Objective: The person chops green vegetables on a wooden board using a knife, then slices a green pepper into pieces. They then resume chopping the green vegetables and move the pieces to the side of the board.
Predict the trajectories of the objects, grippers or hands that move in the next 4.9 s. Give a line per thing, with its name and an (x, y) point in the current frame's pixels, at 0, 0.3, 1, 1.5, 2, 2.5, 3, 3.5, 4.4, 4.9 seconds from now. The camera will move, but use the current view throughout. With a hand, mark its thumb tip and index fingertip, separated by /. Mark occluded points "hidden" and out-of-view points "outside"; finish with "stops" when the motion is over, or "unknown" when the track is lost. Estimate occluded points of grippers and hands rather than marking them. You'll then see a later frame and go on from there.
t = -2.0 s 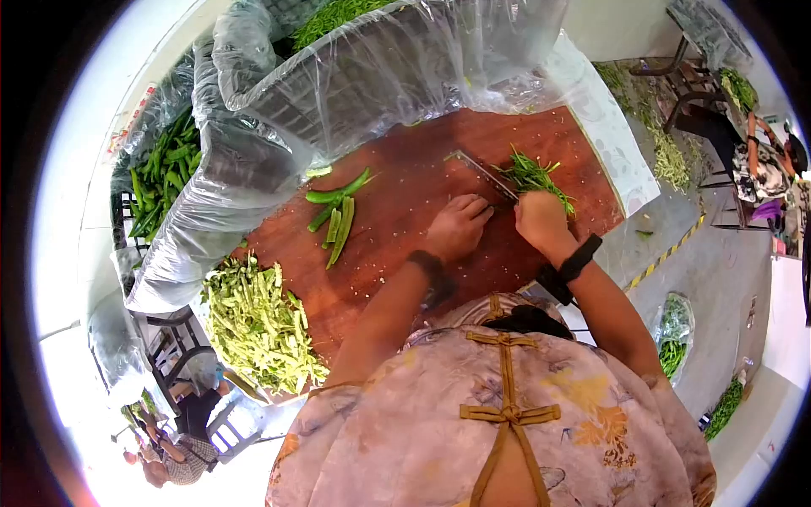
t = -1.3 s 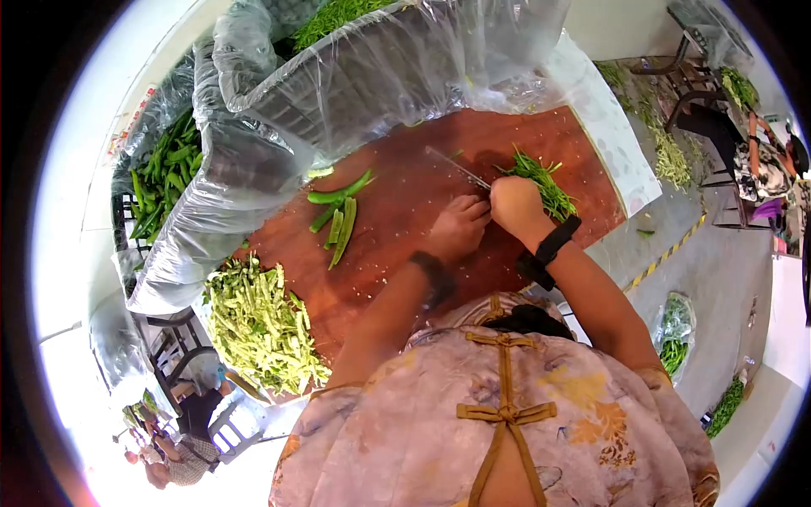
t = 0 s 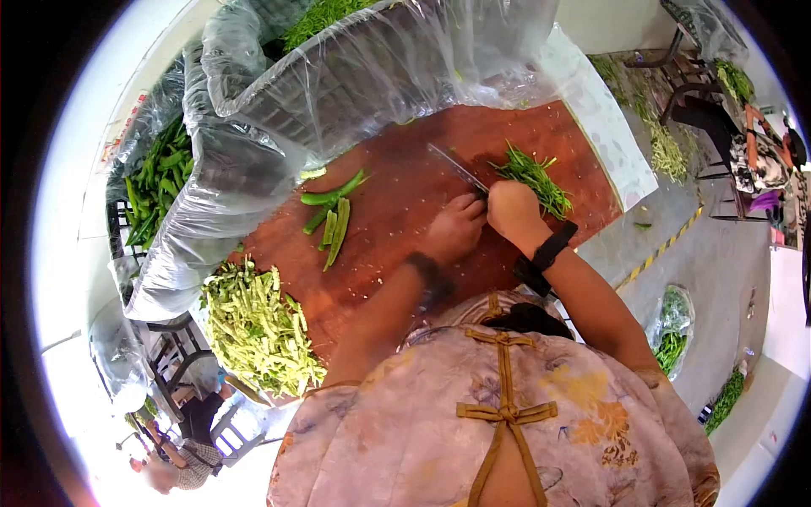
kitchen knife: (463, 171) (486, 182) (469, 174) (480, 196) (466, 168) (477, 196) (471, 176) (511, 186) (448, 180) (472, 199)
right hand: (493, 197)/(498, 201) (514, 209)/(520, 215) (499, 202)/(504, 205) (513, 223)/(519, 227) (495, 195)/(501, 198) (510, 222)/(517, 225) (494, 205)/(505, 208) (530, 221)/(541, 225) (488, 201)/(490, 201) (509, 220)/(514, 224)

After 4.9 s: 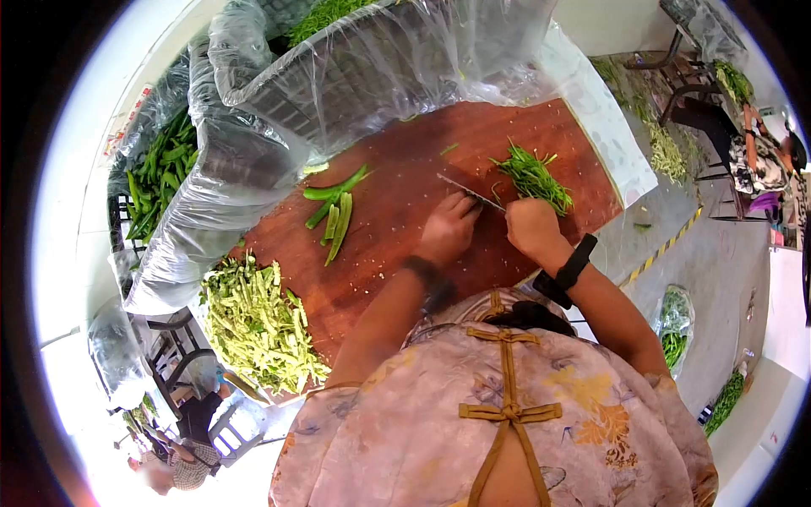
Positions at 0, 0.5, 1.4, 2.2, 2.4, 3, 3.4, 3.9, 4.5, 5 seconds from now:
kitchen knife: (474, 194) (455, 170) (452, 176) (474, 196) (453, 180) (475, 195) (453, 181) (488, 201) (506, 201) (533, 196)
long green pepper piece: (342, 228) (342, 228) (342, 228) (342, 228) (342, 228) (342, 228) (342, 228) (342, 228) (346, 214) (374, 195)
left hand: (471, 219)/(481, 203) (470, 218)/(479, 203) (470, 220)/(481, 204) (466, 217)/(476, 204) (468, 218)/(477, 205) (465, 218)/(474, 206) (465, 218)/(474, 207) (440, 204)/(446, 194) (347, 234)/(335, 220) (368, 207)/(364, 185)
right hand: (510, 215)/(515, 219) (491, 192)/(494, 193) (490, 200)/(493, 199) (510, 221)/(516, 223) (489, 203)/(492, 201) (507, 219)/(517, 222) (488, 204)/(494, 204) (516, 230)/(527, 231) (535, 228)/(541, 229) (552, 227)/(560, 229)

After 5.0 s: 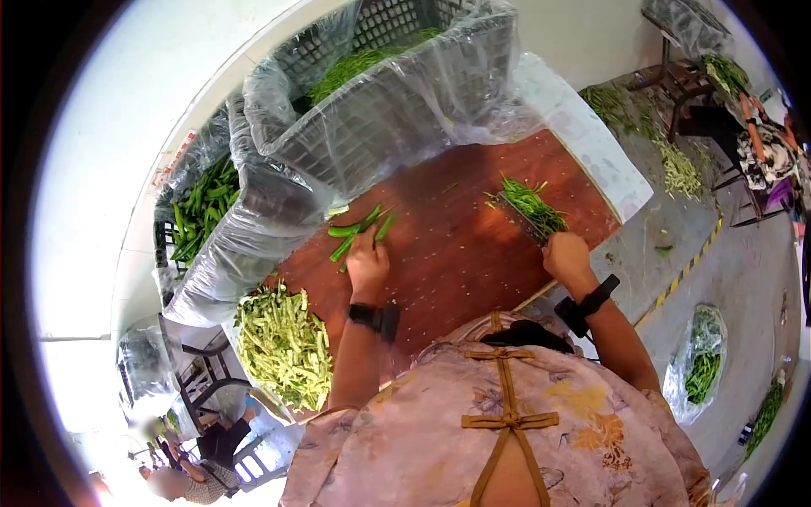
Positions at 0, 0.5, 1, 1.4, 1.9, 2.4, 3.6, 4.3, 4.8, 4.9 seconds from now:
kitchen knife: (523, 221) (521, 225) (526, 224) (514, 227) (504, 226) (493, 217) (495, 220) (488, 202) (498, 224) (498, 224)
long green pepper piece: (383, 229) (480, 236) (470, 233) (474, 226) (462, 228) stops
left hand: (378, 239)/(374, 221) (471, 228)/(478, 214) (492, 256)/(501, 240) (500, 252)/(505, 230) (501, 245)/(508, 230) stops
right hand: (544, 247)/(553, 249) (544, 252)/(552, 253) (550, 249)/(555, 254) (541, 248)/(547, 253) (536, 245)/(539, 247) (523, 236)/(526, 239) (525, 239)/(531, 244) (512, 229)/(520, 234) (528, 249)/(532, 252) (528, 249)/(531, 250)

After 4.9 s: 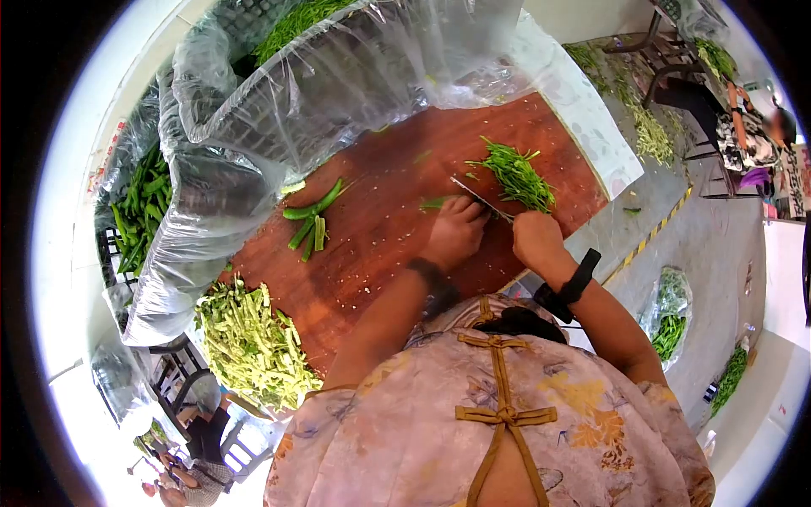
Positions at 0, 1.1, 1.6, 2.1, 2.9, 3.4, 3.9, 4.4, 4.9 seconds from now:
kitchen knife: (484, 200) (464, 180) (485, 201) (474, 173) (463, 185) (483, 201) (469, 195) (483, 199) (478, 203)
right hand: (518, 231)/(521, 232) (497, 208)/(501, 210) (519, 233)/(523, 236) (498, 208)/(506, 212) (499, 216)/(503, 217) (515, 231)/(521, 234) (502, 225)/(508, 227) (516, 231)/(520, 234) (514, 237)/(517, 236)

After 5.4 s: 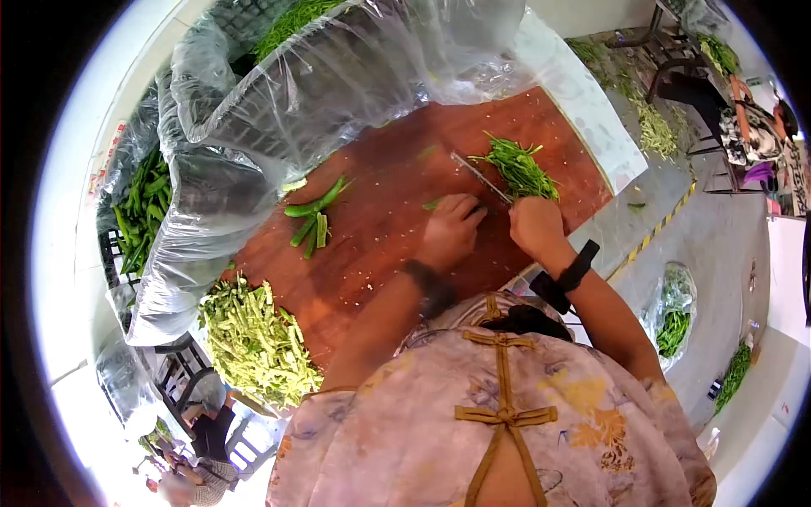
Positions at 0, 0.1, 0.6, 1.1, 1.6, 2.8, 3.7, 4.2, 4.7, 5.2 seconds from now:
kitchen knife: (484, 180) (485, 196) (497, 191) (493, 208) (490, 205) (484, 206) (486, 208) (478, 200) (473, 176) (484, 208)
right hand: (511, 212)/(521, 216) (518, 227)/(524, 231) (531, 224)/(533, 226) (534, 235)/(535, 232) (529, 235)/(531, 232) (518, 227)/(519, 228) (525, 234)/(528, 237) (515, 228)/(519, 226) (510, 204)/(514, 205) (525, 237)/(526, 236)

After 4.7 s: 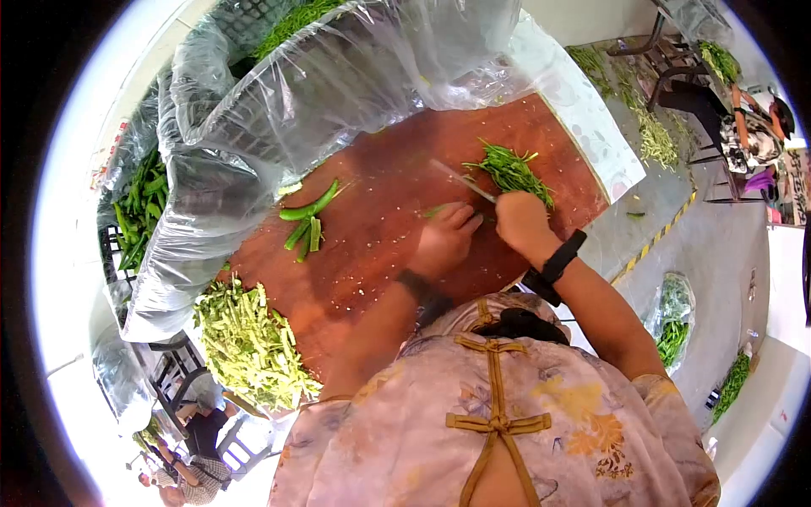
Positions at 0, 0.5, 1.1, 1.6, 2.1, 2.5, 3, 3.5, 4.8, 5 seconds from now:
kitchen knife: (466, 183) (476, 216) (449, 187) (468, 207) (449, 186) (462, 198) (467, 205) (472, 205) (449, 174) (468, 195)
long green pepper piece: (432, 212) hidden hidden hidden (426, 213) (444, 215) (467, 218) stops
right hand: (503, 211)/(507, 212) (517, 245)/(519, 244) (487, 215)/(491, 217) (504, 238)/(508, 240) (484, 216)/(490, 216) (498, 227)/(503, 227) (505, 225)/(512, 229) (509, 231)/(513, 232) (483, 200)/(488, 201) (504, 221)/(510, 227)

